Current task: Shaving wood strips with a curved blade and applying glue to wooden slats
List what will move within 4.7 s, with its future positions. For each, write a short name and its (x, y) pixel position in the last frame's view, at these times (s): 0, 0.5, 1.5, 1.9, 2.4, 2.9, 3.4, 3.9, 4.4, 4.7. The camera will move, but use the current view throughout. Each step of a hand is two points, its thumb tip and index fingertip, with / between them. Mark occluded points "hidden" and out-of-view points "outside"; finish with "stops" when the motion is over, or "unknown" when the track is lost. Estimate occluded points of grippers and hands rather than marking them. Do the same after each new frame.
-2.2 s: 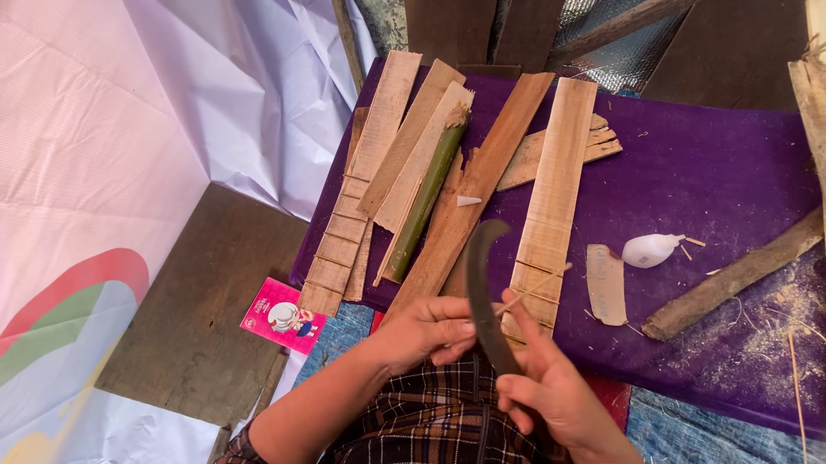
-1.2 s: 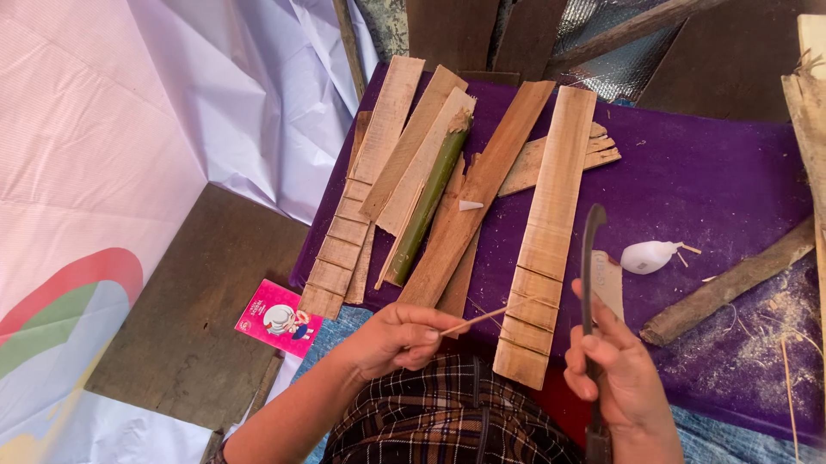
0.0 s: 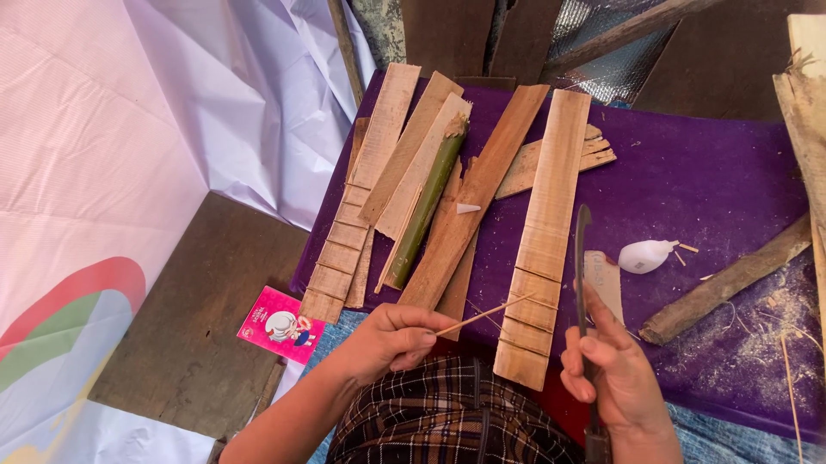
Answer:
curved hooked knife: (581, 299) (503, 307) (511, 304) (495, 310) (497, 310) (554, 305) (556, 305) (497, 313) (580, 300) (493, 317)
thin bamboo strip: (480, 316) (497, 314) (484, 311) (509, 302) (511, 299) (479, 296) (508, 314) (520, 303) (503, 312) (516, 306)
left hand: (436, 338)/(456, 325) (454, 331)/(477, 322) (469, 322)/(487, 314) (479, 322)/(488, 321) (479, 301)/(478, 294) (480, 279)/(489, 274) (501, 311)/(510, 321) (499, 307)/(521, 305) (471, 320)/(490, 316) (491, 316)/(508, 314)
right hand: (574, 344)/(578, 282) (514, 365)/(560, 281) (515, 361)/(553, 282) (504, 368)/(512, 300) (511, 370)/(508, 308) (556, 370)/(551, 291) (561, 364)/(549, 289) (507, 373)/(524, 293) (570, 349)/(579, 286) (504, 378)/(521, 295)

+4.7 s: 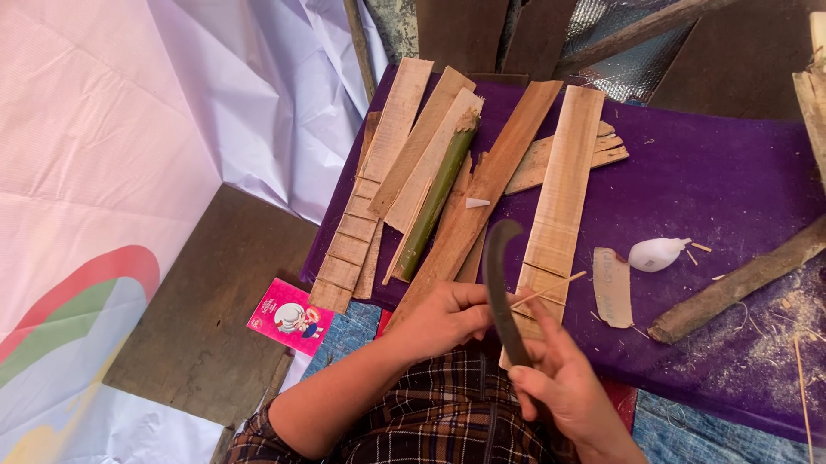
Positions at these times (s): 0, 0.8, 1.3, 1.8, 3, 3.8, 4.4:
curved hooked knife: (501, 311) (581, 301) (556, 300) (524, 305) (632, 290) stops
thin bamboo strip: (524, 300) (494, 314) (508, 320) (513, 311) (545, 244) (540, 246) (552, 251)
left hand: (499, 310)/(517, 308) (479, 322)/(500, 313) (476, 334)/(497, 326) (505, 325)/(514, 318) (528, 243)/(535, 240) (514, 237)/(513, 245) (533, 249)/(523, 250)
right hand: (511, 371)/(530, 290) (571, 356)/(581, 289) (553, 359)/(556, 303) (530, 362)/(532, 297) (627, 344)/(618, 283) (624, 342)/(611, 284) (625, 340)/(610, 284)

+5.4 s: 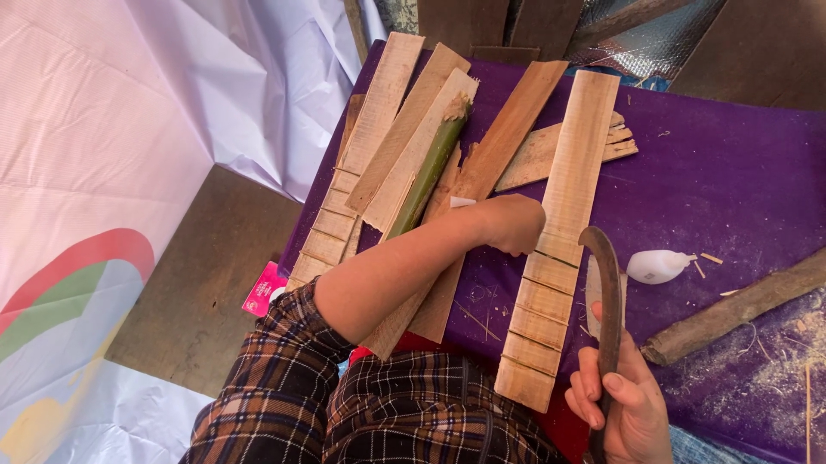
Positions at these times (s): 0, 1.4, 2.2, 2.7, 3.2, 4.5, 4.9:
curved hooked knife: (612, 316) (615, 318) (618, 316) (614, 317) (617, 316) (561, 324) (556, 328)
thin bamboo strip: (549, 256) (545, 253) (550, 257) (551, 257) (551, 257) (593, 309) (586, 316)
left hand: (519, 246)/(513, 249) (522, 241)/(515, 250) (526, 249)/(520, 257) (529, 250)/(523, 257) (527, 249)/(523, 257) (552, 302)/(547, 302) (549, 315)/(539, 313)
right hand: (605, 371)/(594, 305) (609, 370)/(598, 305) (619, 359)/(587, 303) (612, 356)/(576, 302) (614, 356)/(577, 301) (550, 387)/(599, 311) (544, 390)/(594, 313)

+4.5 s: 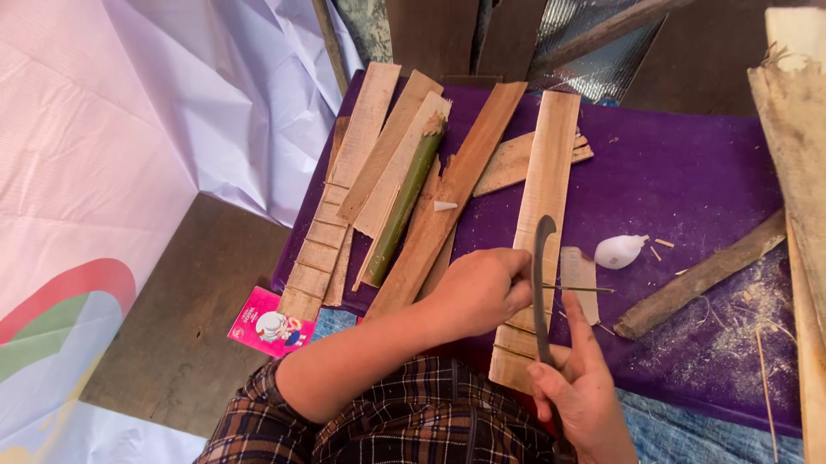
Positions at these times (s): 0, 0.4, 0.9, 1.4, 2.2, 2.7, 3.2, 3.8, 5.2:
curved hooked knife: (538, 307) (534, 311) (518, 299) (508, 302) (495, 302) (497, 298) (531, 290) (525, 289) (491, 301)
thin bamboo strip: (563, 287) (557, 292) (534, 278) (535, 277) (517, 299) (525, 310) (518, 301) (515, 301) (515, 289)
left hand: (527, 284)/(524, 287) (526, 294)/(518, 295) (510, 281)/(507, 282) (500, 285)/(491, 296) (492, 305)/(483, 301) (497, 315)/(489, 313) (499, 304)/(502, 307) (494, 300)/(494, 302) (488, 300)/(482, 295)
right hand: (533, 362)/(570, 293) (528, 365)/(565, 295) (515, 361)/(553, 287) (507, 358)/(546, 287) (496, 353)/(525, 285) (497, 349)/(521, 284) (536, 351)/(535, 282) (524, 346)/(525, 283) (493, 358)/(519, 288)

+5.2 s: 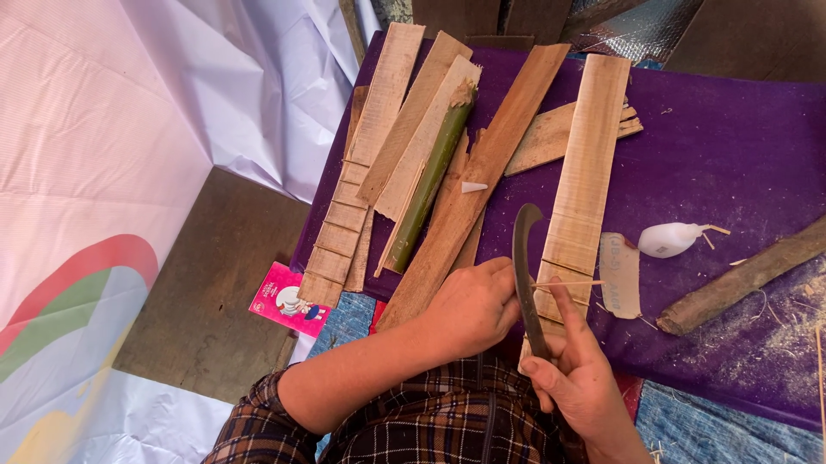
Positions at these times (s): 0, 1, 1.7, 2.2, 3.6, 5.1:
curved hooked knife: (525, 295) (522, 297) (515, 288) (513, 288) (521, 292) (542, 282)
thin bamboo strip: (554, 284) (542, 264) (524, 271) (530, 285) (543, 289) (537, 292)
left hand: (523, 295)/(516, 289) (514, 272)/(499, 269) (500, 277)/(503, 264) (496, 286)/(497, 281) (515, 300)/(508, 295) (509, 304)/(527, 304)
right hand: (528, 358)/(556, 281) (523, 352)/(557, 277) (518, 351)/(559, 278) (517, 352)/(556, 276) (524, 344)/(551, 272) (540, 326)/(576, 276)

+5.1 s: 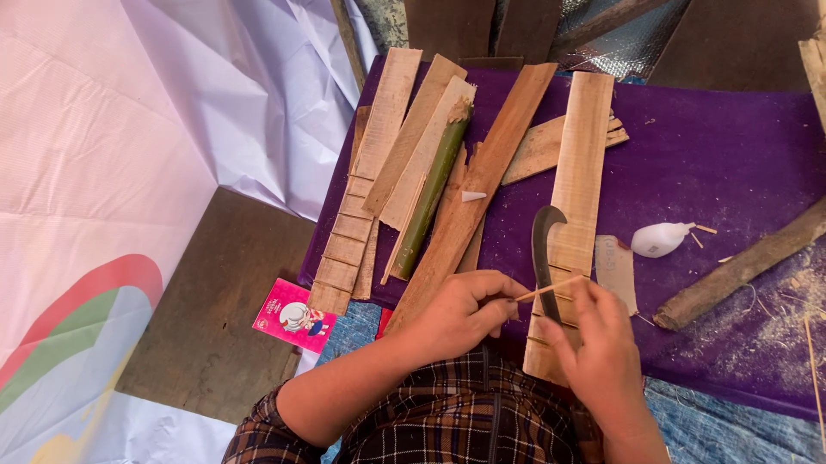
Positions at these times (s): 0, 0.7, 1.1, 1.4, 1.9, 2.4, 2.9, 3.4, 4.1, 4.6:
curved hooked knife: (543, 284) (546, 291) (541, 289) (534, 285) (529, 289) (531, 290) (531, 289) (532, 286) (753, 314) (746, 307)
thin bamboo strip: (539, 291) (564, 328) (556, 328) (541, 320) (556, 322) (553, 318) (549, 321) (527, 297) (567, 230) (574, 243)
left hand: (514, 303)/(530, 302) (536, 325)/(535, 326) (533, 324)/(527, 325) (532, 316)/(520, 322) (539, 324)/(536, 327) (542, 322)/(528, 328) (537, 324)/(538, 324) (518, 300)/(516, 301) (563, 243)/(561, 240) (562, 242)/(563, 241)
right hand: (543, 325)/(575, 276) (576, 330)/(573, 326) (564, 334)/(566, 329) (534, 342)/(540, 328) (573, 326)/(568, 315) (574, 328)/(564, 312) (571, 328)/(556, 296) (522, 326)/(547, 272) (755, 400)/(710, 335) (760, 391)/(714, 306)

